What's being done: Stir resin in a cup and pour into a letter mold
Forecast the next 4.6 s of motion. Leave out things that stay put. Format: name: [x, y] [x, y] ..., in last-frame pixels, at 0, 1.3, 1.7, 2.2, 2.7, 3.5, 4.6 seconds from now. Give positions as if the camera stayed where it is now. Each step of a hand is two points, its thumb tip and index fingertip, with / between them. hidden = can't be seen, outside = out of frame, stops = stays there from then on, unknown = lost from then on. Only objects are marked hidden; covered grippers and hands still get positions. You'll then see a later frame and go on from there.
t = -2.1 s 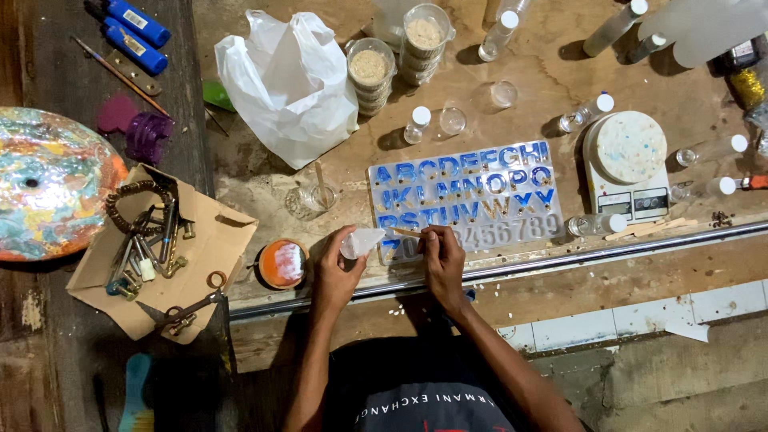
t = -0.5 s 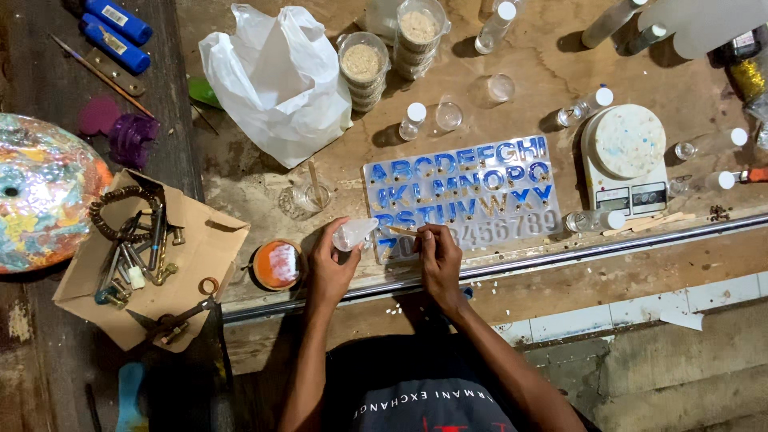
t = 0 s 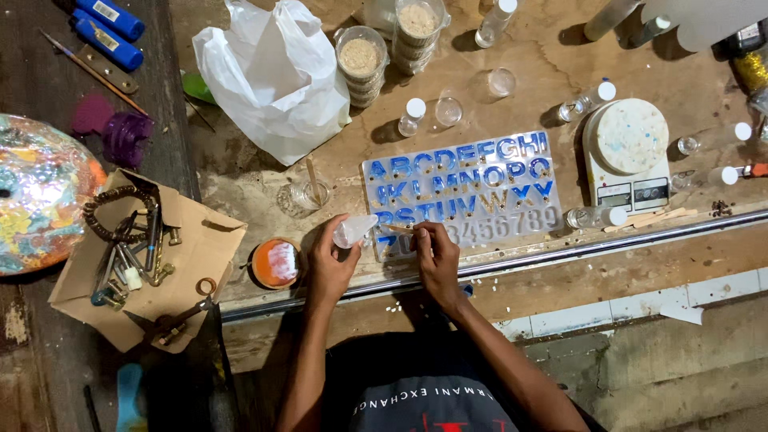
right hand: [425, 228]/[415, 227] [428, 229]/[419, 228] [427, 229]/[418, 229] [428, 229]/[419, 229] [427, 230]/[417, 230] [443, 232]/[430, 234] [440, 231]/[428, 236]

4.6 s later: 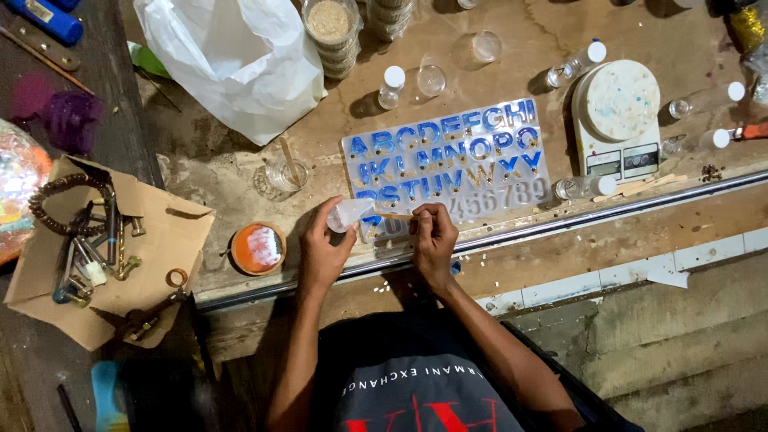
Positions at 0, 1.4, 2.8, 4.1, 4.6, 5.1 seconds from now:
small translucent plastic cup: [348, 214] [348, 213] [336, 219] [316, 249] stops
thin wooden stir stick: [397, 214] [402, 203] [389, 200] [393, 211] [390, 211] [383, 212]
left hand: [355, 228]/[343, 198] [353, 227]/[342, 196] [343, 235]/[330, 202] [336, 253]/[304, 233] stops
right hand: [427, 208]/[415, 213] [433, 199]/[418, 203] [412, 190]/[401, 194] [411, 214]/[404, 211] [407, 214]/[400, 212] [396, 215]/[390, 213]

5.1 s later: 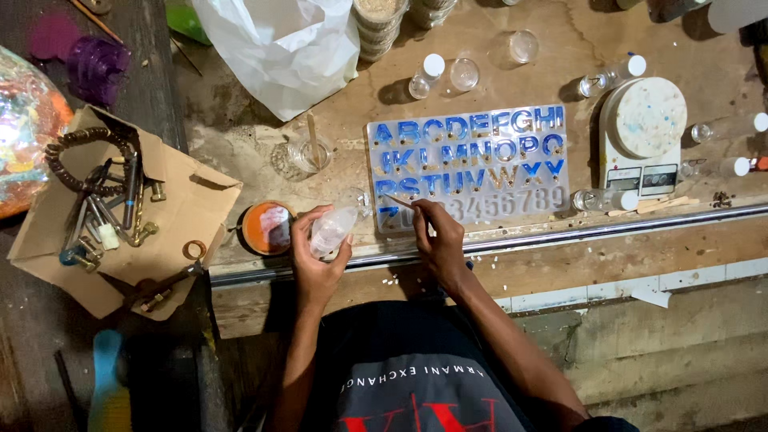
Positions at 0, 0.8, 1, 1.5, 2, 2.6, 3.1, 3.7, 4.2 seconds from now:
thin wooden stir stick: [404, 203] [403, 206] [413, 200] [410, 198] [401, 193] [396, 198] [394, 199] [392, 192] [408, 200]
right hand: [418, 207]/[411, 204] [423, 214]/[415, 210] [437, 209]/[427, 204] [431, 203]/[422, 201] [420, 199]/[411, 195] [416, 204]/[408, 201] [415, 204]/[407, 201] [412, 201]/[403, 197] [429, 207]/[420, 204]

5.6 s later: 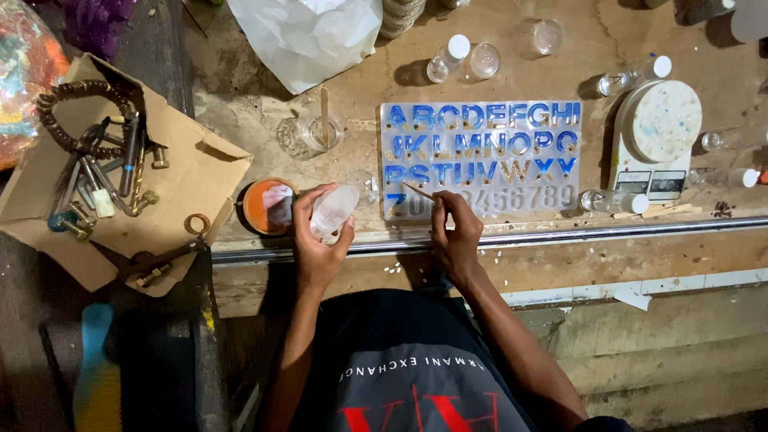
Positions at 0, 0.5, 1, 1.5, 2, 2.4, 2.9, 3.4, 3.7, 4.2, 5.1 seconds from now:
small translucent plastic cup: [334, 210] [334, 209] [333, 208] [335, 211] [335, 209] [341, 209] [337, 206] [342, 204] [348, 203] [396, 192] [406, 182]
thin wooden stir stick: [420, 191] [419, 184] [424, 183] [436, 183] [454, 188] [451, 192] [454, 187] [450, 188] [452, 187] [452, 192] [455, 182]
left hand: [352, 218]/[320, 191] [350, 217]/[320, 191] [349, 217]/[320, 191] [350, 223]/[320, 188] [352, 223]/[322, 183] [358, 221]/[336, 187] [351, 222]/[332, 183] [357, 218]/[332, 183] [362, 214]/[332, 182] [406, 204]/[388, 171] [407, 197]/[406, 161]
right hand: [442, 198]/[434, 196] [440, 195]/[433, 192] [444, 194]/[435, 190] [468, 194]/[457, 189] [482, 196]/[474, 193] [476, 197]/[466, 195] [485, 194]/[474, 192] [484, 196]/[472, 194] [483, 196]/[470, 194] [483, 198]/[470, 195] [483, 194]/[473, 188]

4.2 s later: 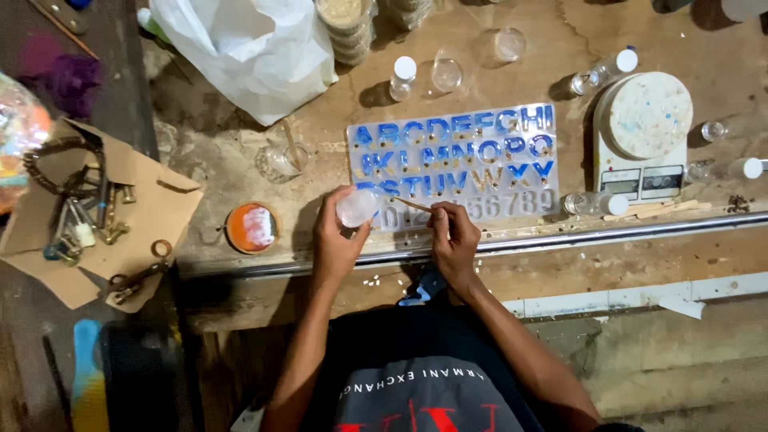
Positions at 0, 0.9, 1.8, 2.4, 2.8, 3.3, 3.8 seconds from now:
small translucent plastic cup: [358, 208] [365, 198] [368, 193] stops
left hand: [369, 218]/[347, 189] [369, 212]/[360, 178] [367, 210]/[365, 176] stops

